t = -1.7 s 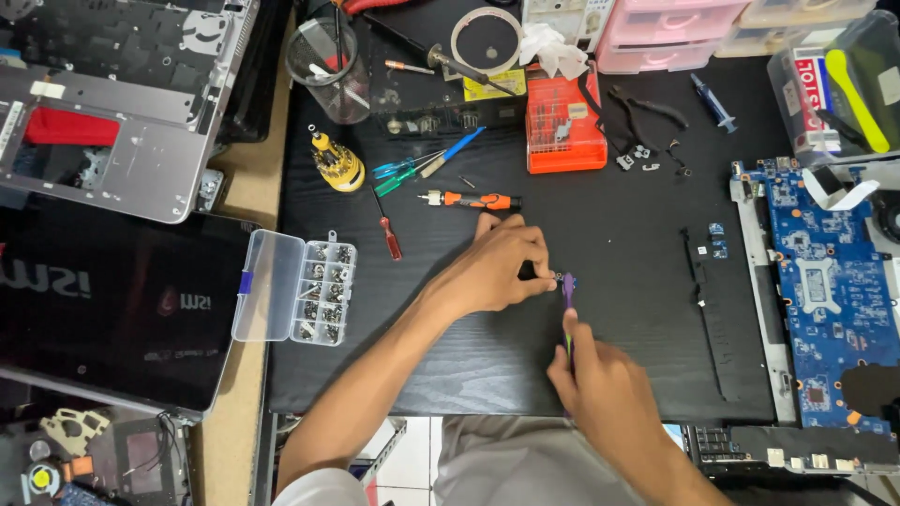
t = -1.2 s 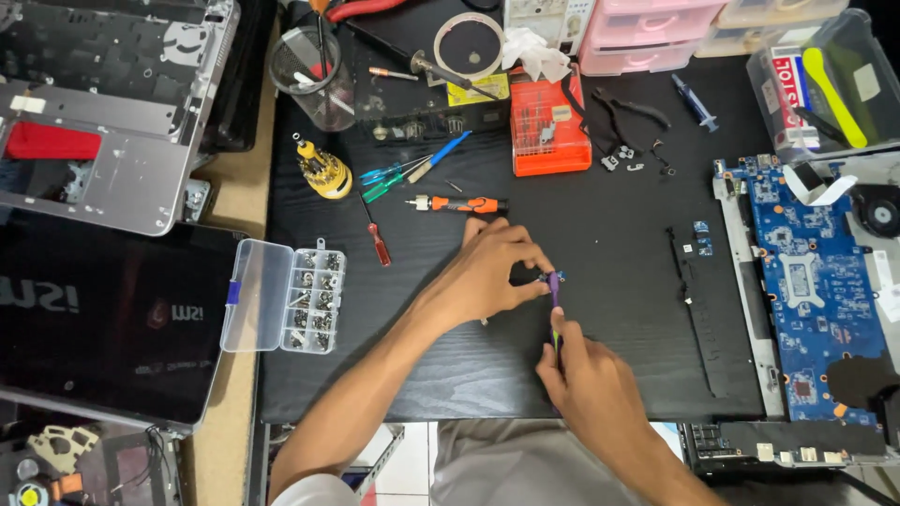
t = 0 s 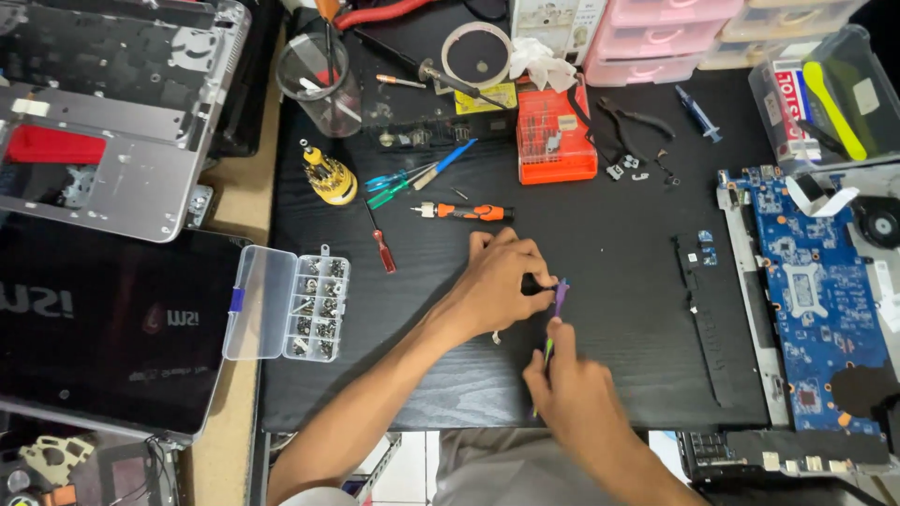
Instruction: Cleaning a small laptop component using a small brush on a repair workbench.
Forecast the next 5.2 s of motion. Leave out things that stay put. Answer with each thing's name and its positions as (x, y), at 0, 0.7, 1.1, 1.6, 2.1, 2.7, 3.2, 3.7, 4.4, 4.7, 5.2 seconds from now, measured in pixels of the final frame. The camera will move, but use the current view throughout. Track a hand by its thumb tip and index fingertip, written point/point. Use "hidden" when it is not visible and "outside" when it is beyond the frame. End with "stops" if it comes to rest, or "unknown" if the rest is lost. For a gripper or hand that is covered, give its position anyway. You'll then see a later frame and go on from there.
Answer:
purple toothbrush: (551, 335) (558, 328) (561, 319) (592, 319) (565, 338) (560, 333) (557, 321) (557, 318) (553, 332) (563, 334) (557, 328)
left hand: (552, 294)/(547, 295) (555, 298)/(546, 295) (552, 295)/(547, 292) (554, 296)/(572, 280) (554, 292)/(555, 276) (552, 291)/(555, 286) (551, 291)/(552, 284) (552, 289)/(551, 286) (554, 289)/(550, 285) (554, 286)/(554, 288) (548, 286)/(550, 293)
right hand: (535, 361)/(550, 329) (543, 345)/(558, 318) (546, 332)/(561, 307) (580, 337)/(589, 314) (556, 369)/(562, 338) (545, 359)/(552, 332) (543, 341)/(555, 318) (544, 337)/(556, 315) (539, 355)/(549, 327) (549, 360)/(560, 328) (540, 349)/(554, 320)

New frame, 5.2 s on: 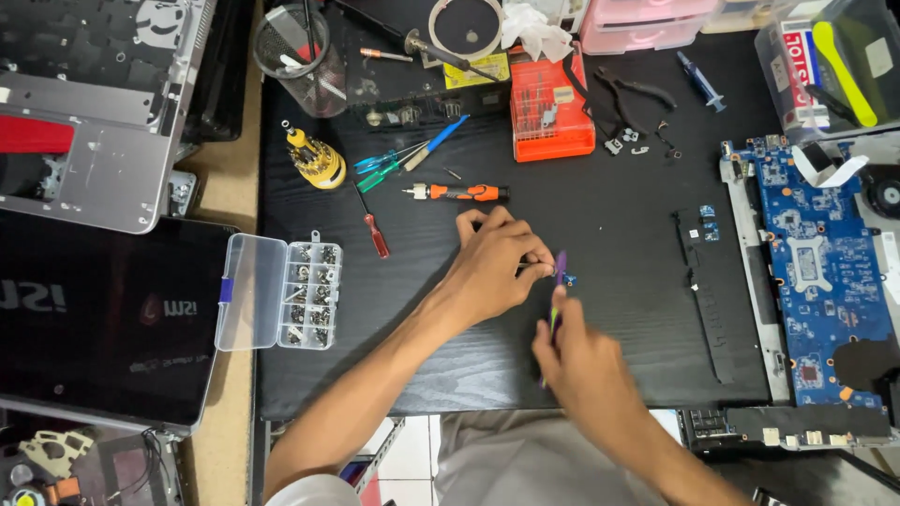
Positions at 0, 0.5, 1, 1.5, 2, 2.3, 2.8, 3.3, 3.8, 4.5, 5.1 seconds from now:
purple toothbrush: (555, 309) (555, 313) (550, 321) (550, 323) (549, 325) (549, 327) (554, 328) (559, 334) (568, 316) (576, 315) (567, 322)
small circuit board with ribbon cable: (543, 268) (544, 269) (546, 268) (546, 267) (547, 269) (546, 270) (548, 269) (558, 266) (559, 260) (561, 266) (556, 270)
left hand: (546, 267)/(548, 274) (545, 264)/(544, 276) (545, 267)/(544, 274) (547, 265)/(545, 272) (546, 267)/(544, 275) (547, 267)/(545, 275) (546, 268)/(543, 276) (547, 267)/(542, 273) (560, 270)/(559, 259) (567, 274)/(566, 265) (567, 274)/(557, 276)
right hand: (539, 331)/(552, 301) (538, 336)/(549, 308) (534, 342)/(547, 313) (533, 348)/(546, 316) (532, 350)/(547, 317) (532, 353)/(546, 318) (541, 349)/(551, 317) (545, 358)/(553, 324) (553, 337)/(561, 306) (562, 338)/(573, 310) (553, 347)/(563, 315)

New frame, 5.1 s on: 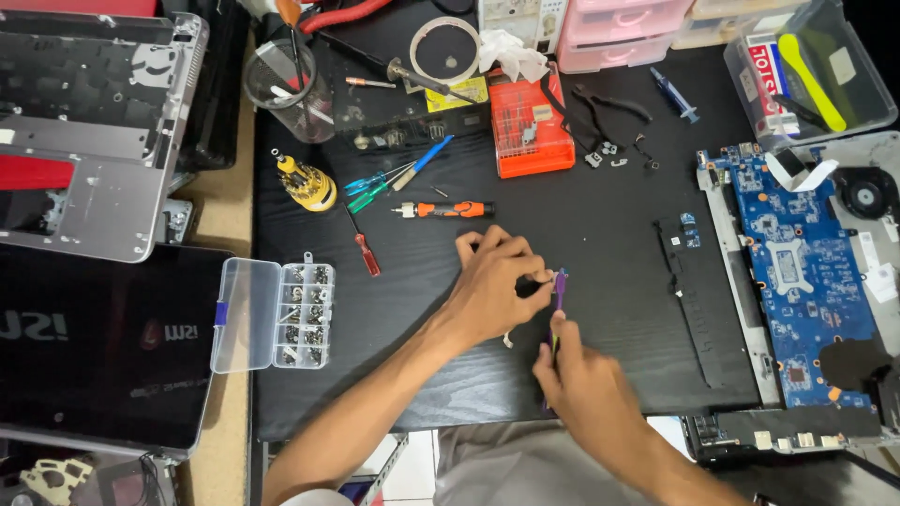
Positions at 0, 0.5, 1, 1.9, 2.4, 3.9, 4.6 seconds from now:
purple toothbrush: (555, 332) (551, 330) (557, 324) (567, 310) (567, 309) (560, 326) (548, 321)
left hand: (552, 284)/(543, 287) (552, 281)/(542, 285) (552, 285)/(540, 286) (552, 285)/(539, 289) (551, 284)/(539, 285) (545, 274)/(551, 270) (549, 275)/(547, 273)
right hand: (543, 358)/(551, 325) (534, 351)/(544, 319) (544, 341)/(554, 318) (552, 326)/(565, 307) (552, 324)/(564, 302) (547, 346)/(555, 322) (533, 339)/(547, 311)

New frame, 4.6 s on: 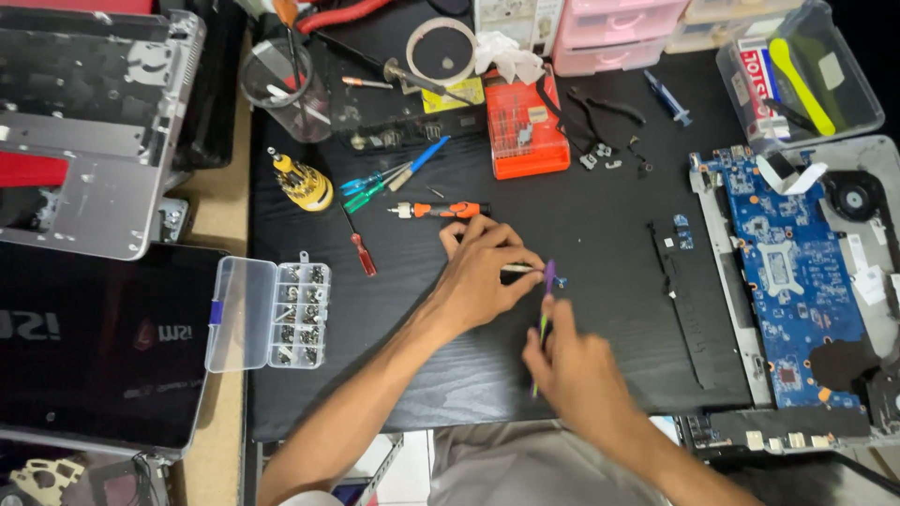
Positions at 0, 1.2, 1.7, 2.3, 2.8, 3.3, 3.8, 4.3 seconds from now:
purple toothbrush: (543, 320) (541, 328) (543, 320) (536, 313) (535, 319) (546, 330) (563, 330) (555, 328)
right hand: (528, 339)/(542, 311) (529, 351)/(540, 322) (529, 340)/(544, 307) (522, 355)/(534, 321) (520, 356)/(533, 320) (535, 354)/(548, 319) (553, 352)/(559, 319) (542, 354)/(552, 321)

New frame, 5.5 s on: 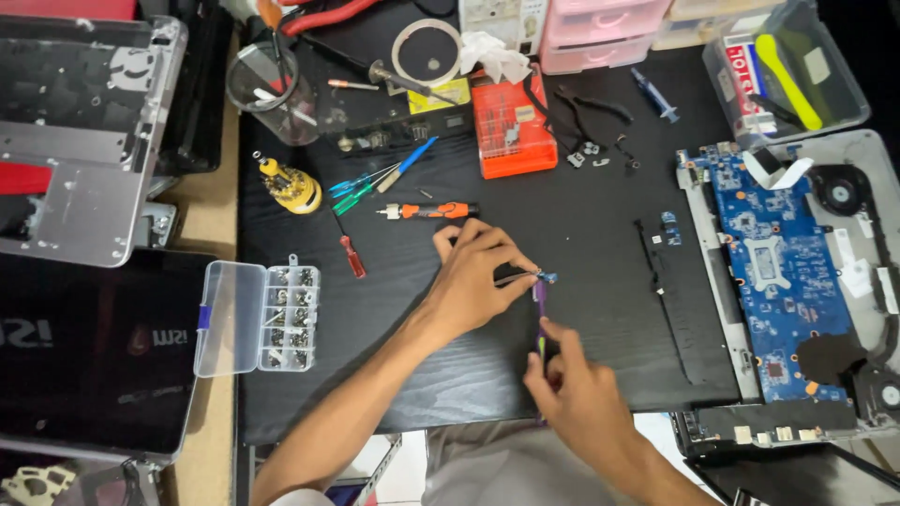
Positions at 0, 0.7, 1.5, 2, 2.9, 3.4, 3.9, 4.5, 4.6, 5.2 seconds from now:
purple toothbrush: (541, 342) (601, 334) (603, 345) (604, 316) (550, 305) (542, 309) (539, 308) (538, 292) stops
small circuit board with ribbon cable: (520, 277) (607, 227) (625, 199) stops
small black wired connector: (626, 152) (626, 152) (603, 199) (585, 235) (532, 257) (520, 259) (519, 254) (519, 263) (521, 262) (511, 265)
left hand: (537, 279)/(536, 277) (617, 222)/(598, 232) (633, 170)/(646, 152) (583, 233)/(593, 232) (527, 275)/(524, 275) (521, 279)/(516, 262) (518, 285)/(507, 256) (523, 289)/(515, 258) (519, 288)/(515, 258) (510, 290)/(517, 257)
right hand: (532, 366)/(543, 326) (584, 357)/(579, 355) (596, 365)/(584, 365) (593, 344)/(619, 316) (552, 336)/(550, 296) (547, 340)/(542, 303) (543, 340)/(538, 298) (568, 331)/(543, 292) (573, 330)/(541, 290) (578, 324)/(541, 290)

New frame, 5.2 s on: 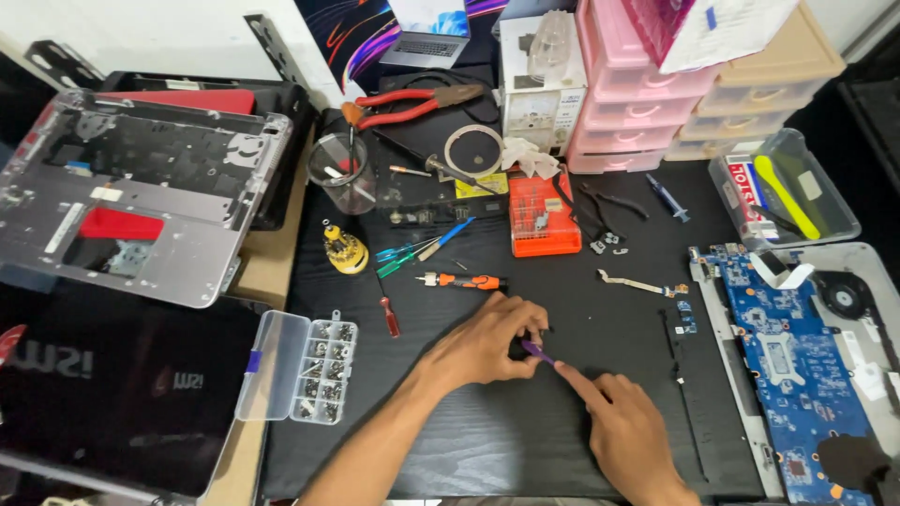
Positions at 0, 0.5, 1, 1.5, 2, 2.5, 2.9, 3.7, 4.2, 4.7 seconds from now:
purple toothbrush: (554, 364) (564, 367) (563, 367) (565, 370) (562, 366) (561, 368) (558, 373) (573, 373) (572, 375) (556, 381)
small black wired connector: (536, 337) (538, 341) (541, 341) (541, 342) (537, 339) (536, 345) (539, 350) (539, 355) (541, 356) (540, 365)
left hand: (534, 361)/(542, 330) (533, 367)/(542, 334) (530, 369)/(541, 329) (532, 371)/(544, 329) (532, 369)/(543, 327) (530, 374)/(543, 332) (532, 377)/(546, 339) (534, 383)/(549, 344) stops
right hand: (596, 401)/(562, 364) (618, 406)/(572, 371) (621, 407)/(573, 370) (625, 410)/(572, 372) (619, 410)/(568, 369) (618, 403)/(567, 369) (619, 406)/(566, 372) (634, 407)/(583, 370) (631, 402)/(583, 371) (607, 406)/(563, 374)

